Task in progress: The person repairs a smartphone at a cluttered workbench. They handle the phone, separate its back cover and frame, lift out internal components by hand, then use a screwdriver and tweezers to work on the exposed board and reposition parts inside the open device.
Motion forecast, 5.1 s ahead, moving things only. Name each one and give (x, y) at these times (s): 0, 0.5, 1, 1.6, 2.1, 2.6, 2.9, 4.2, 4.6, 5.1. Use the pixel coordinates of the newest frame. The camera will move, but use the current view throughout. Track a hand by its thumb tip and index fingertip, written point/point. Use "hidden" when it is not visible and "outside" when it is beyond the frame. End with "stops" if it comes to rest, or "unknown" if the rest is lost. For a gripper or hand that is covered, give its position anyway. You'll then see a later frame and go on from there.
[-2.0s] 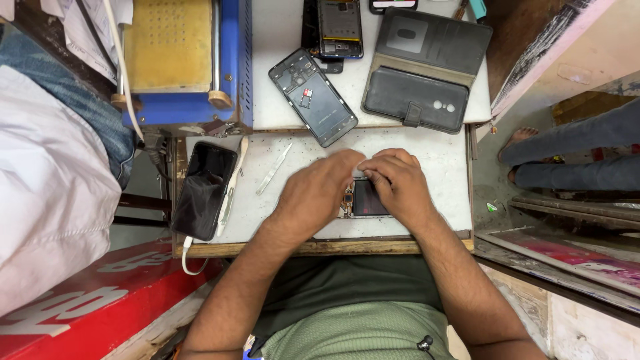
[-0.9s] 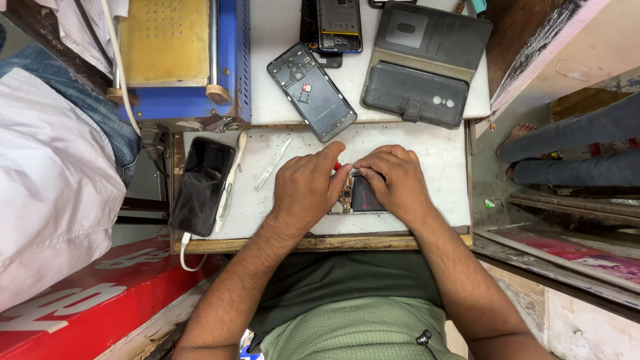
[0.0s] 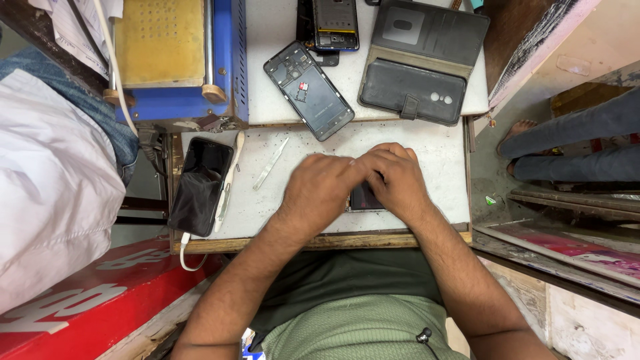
small red screwdriver: hidden hidden hidden hidden (330, 159) (305, 168) (302, 186) hidden (324, 189) (320, 187)
left hand: (357, 176)/(365, 160) (350, 174)/(366, 157) (347, 174)/(364, 155) (352, 172)/(352, 151) (343, 164)/(333, 140) (319, 170)/(303, 150) (313, 185)/(300, 169) (329, 193)/(326, 178) (328, 192)/(324, 174) (329, 191)/(322, 173)
right hand: (364, 172)/(359, 164) (361, 177)/(359, 166) (365, 174)/(357, 165) (358, 171)/(357, 164) (355, 175)/(356, 168) (361, 167)/(366, 164) (362, 157)/(357, 150) outside (420, 355)/(419, 351) (354, 225)/(352, 219)

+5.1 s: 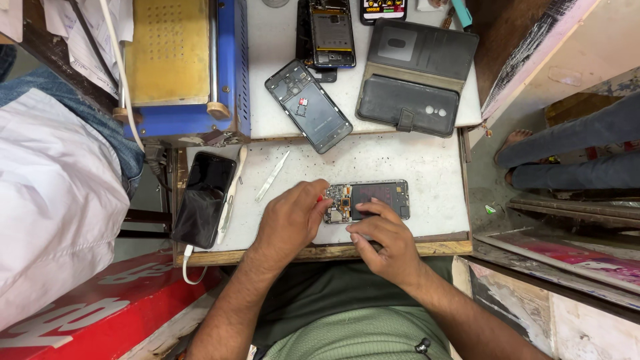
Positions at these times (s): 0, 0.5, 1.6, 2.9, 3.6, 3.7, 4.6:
small red screwdriver: (320, 199) (315, 195) (313, 200) hidden (314, 198) (313, 197) (289, 214)
left hand: (329, 202)/(322, 185) (328, 200)/(317, 178) (327, 203)/(318, 186) (329, 207)/(332, 193) (326, 195)/(313, 182) (325, 196)/(312, 182) (298, 213)/(287, 195)
right hand: (354, 235)/(352, 229) (355, 228)/(353, 223) (354, 230)/(352, 225) (350, 209)/(349, 200) (339, 212)/(339, 197) (339, 206)/(338, 197) (331, 234)/(320, 188)

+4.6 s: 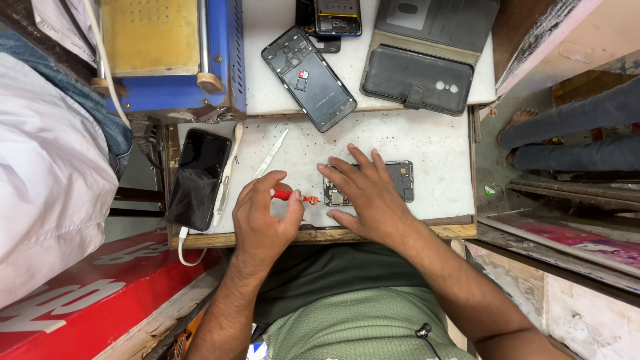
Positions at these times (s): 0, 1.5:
left hand: (297, 194)/(285, 175) (322, 211)/(334, 192)

